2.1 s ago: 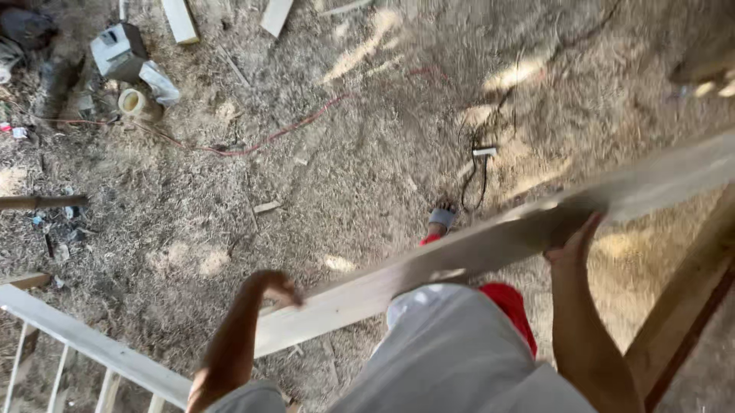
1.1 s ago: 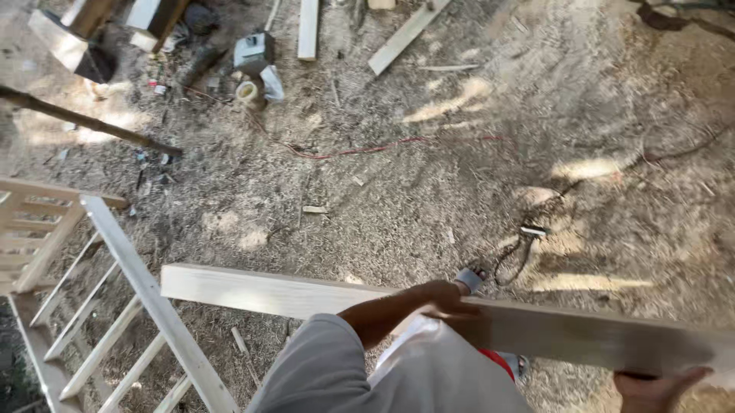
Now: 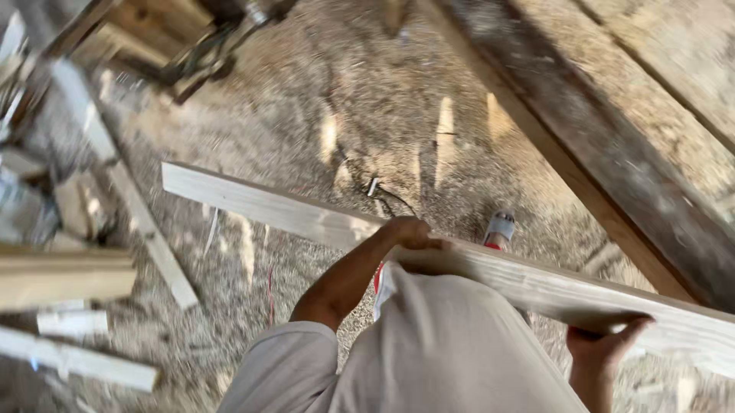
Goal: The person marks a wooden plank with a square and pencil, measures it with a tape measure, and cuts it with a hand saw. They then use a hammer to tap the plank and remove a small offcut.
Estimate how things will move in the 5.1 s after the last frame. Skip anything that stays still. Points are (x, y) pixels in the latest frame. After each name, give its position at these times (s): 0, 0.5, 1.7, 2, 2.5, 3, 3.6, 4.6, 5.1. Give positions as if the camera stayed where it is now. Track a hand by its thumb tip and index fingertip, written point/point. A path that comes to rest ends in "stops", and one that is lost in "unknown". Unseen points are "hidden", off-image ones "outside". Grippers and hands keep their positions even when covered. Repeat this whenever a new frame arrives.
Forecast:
long pale wooden plank: (471, 266) (508, 261) (547, 220) (544, 240) (569, 255) (579, 186) stops
red and yellow tape measure: hidden hidden hidden hidden outside outside outside (533, 258) (495, 266)
left hand: (449, 246)/(424, 238) (538, 223)/(512, 197) (629, 173)/(604, 144) (622, 161)/(585, 143) outside outside outside (538, 261)/(533, 261) (500, 251)/(499, 264)
right hand: (653, 325)/(620, 295) (685, 381)/(634, 331) outside outside outside outside outside (689, 208)/(695, 212) outside/(706, 88)

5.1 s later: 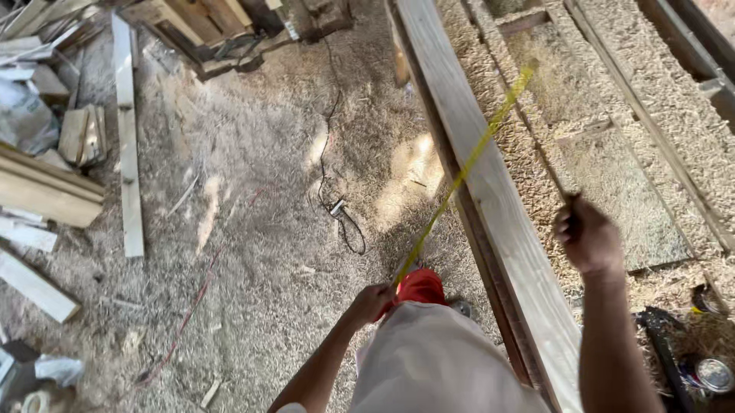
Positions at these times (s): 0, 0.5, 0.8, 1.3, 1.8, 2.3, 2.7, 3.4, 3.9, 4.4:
red and yellow tape measure: (387, 298) (415, 167) (427, 119) (479, 166) (552, 402) outside outside outside outside outside
black pencil: (571, 218) (557, 342) (540, 395) outside outside outside outside outside outside outside
left hand: (396, 287)/(394, 300) (426, 140)/(431, 151) (435, 93)/(443, 101) (479, 139)/(494, 149) (557, 373)/(573, 403) outside outside outside outside outside
right hand: (587, 197)/(561, 198) (562, 333)/(556, 324) (552, 378)/(556, 367) outside outside outside outside outside outside outside

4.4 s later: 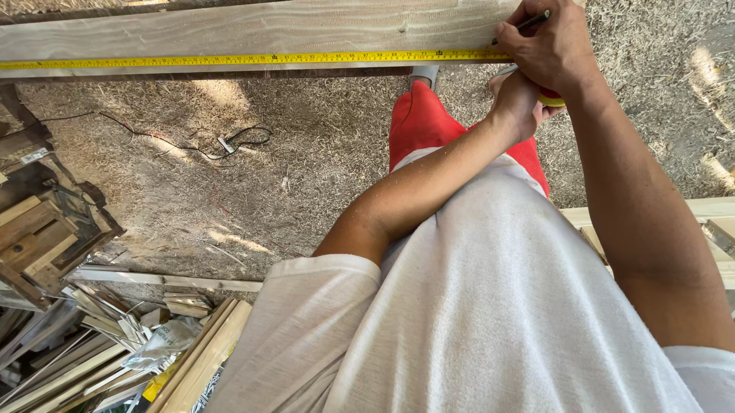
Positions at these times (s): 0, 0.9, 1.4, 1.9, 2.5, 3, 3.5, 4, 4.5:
red and yellow tape measure: (551, 96) (332, 154) (282, 199) (254, 44) outside stops
black pencil: (524, 25) hidden hidden hidden (634, 233) (619, 179) (567, 69) (529, 64) (512, 10)
metal try square: outside outside outside outside outside outside (456, 9) (476, 12) (479, 10)
left hand: (548, 56)/(556, 59) (299, 140)/(322, 134) (250, 185)/(275, 181) (256, 18)/(241, 9) outside outside (431, 60)/(462, 45) (455, 69)/(483, 46) (454, 74)/(487, 46)

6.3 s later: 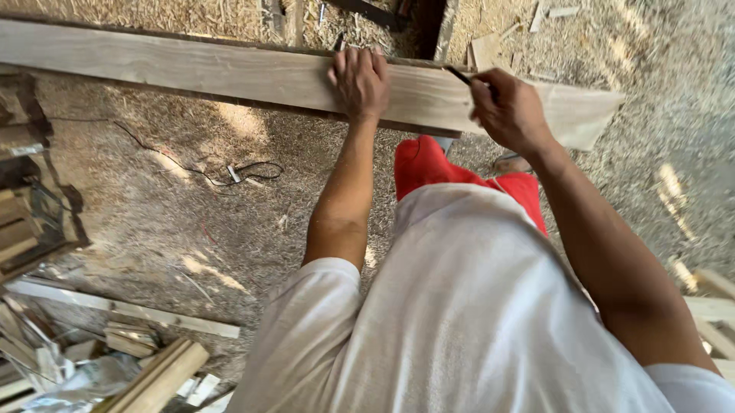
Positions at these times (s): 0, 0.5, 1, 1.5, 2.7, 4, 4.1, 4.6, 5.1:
long pale wooden plank: (281, 77) (235, 68) (258, 64) (353, 101) (389, 115) stops
metal try square: (340, 44) (356, 2) stops
yellow-handled hand saw: hidden hidden hidden (575, 185) (521, 231) (527, 223) (545, 160) (526, 226) (528, 200)
left hand: (378, 47)/(373, 59) (387, 58)/(379, 59) (375, 63)/(364, 59) (513, 68)/(481, 91) (536, 64)/(491, 76) (541, 73)/(493, 80) (535, 75)/(495, 77) (538, 66)/(495, 77) unknown

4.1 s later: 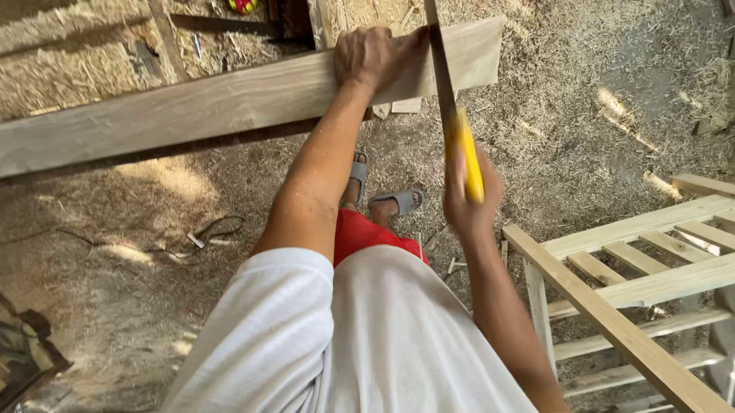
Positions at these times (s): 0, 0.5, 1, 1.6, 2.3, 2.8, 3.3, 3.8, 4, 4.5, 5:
yellow-handled hand saw: (450, 109) (460, 182) (452, 155) (451, 158) (456, 196) (447, 105) (437, 14) (438, 34) (443, 115) (439, 25) (431, 29)
right hand: (458, 158)/(458, 148) (472, 233)/(474, 217) (463, 212)/(466, 205) (457, 213)/(462, 193) (465, 258)/(473, 234) (452, 163)/(453, 160) (438, 83)/(437, 89) (444, 91)/(441, 91) (447, 178)/(451, 166) (435, 93)/(436, 90) (424, 80)/(430, 80)

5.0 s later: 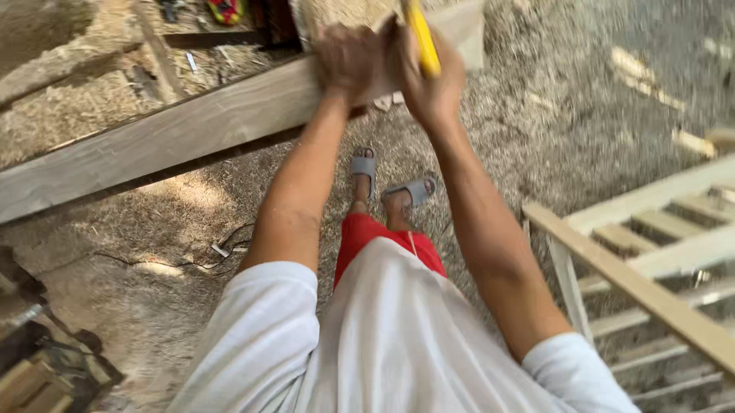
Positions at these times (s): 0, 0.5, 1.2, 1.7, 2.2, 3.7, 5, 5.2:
yellow-handled hand saw: (413, 14) (435, 102) (460, 75) outside (441, 146) (409, 12) (410, 19) (448, 197)
left hand: (384, 18)/(369, 48) (378, 29)/(359, 61) (368, 10)/(345, 40) (367, 4)/(351, 36) (381, 3)/(372, 44) (383, 25)/(379, 61) (383, 3)/(371, 40) (385, 3)/(375, 41)
right hand: (412, 68)/(420, 67) (427, 149)/(438, 119) (423, 137)/(449, 85) (396, 26)/(410, 10) (440, 188)/(453, 158) (382, 4)/outside (402, 67)/(410, 58) (453, 264)/(468, 231)

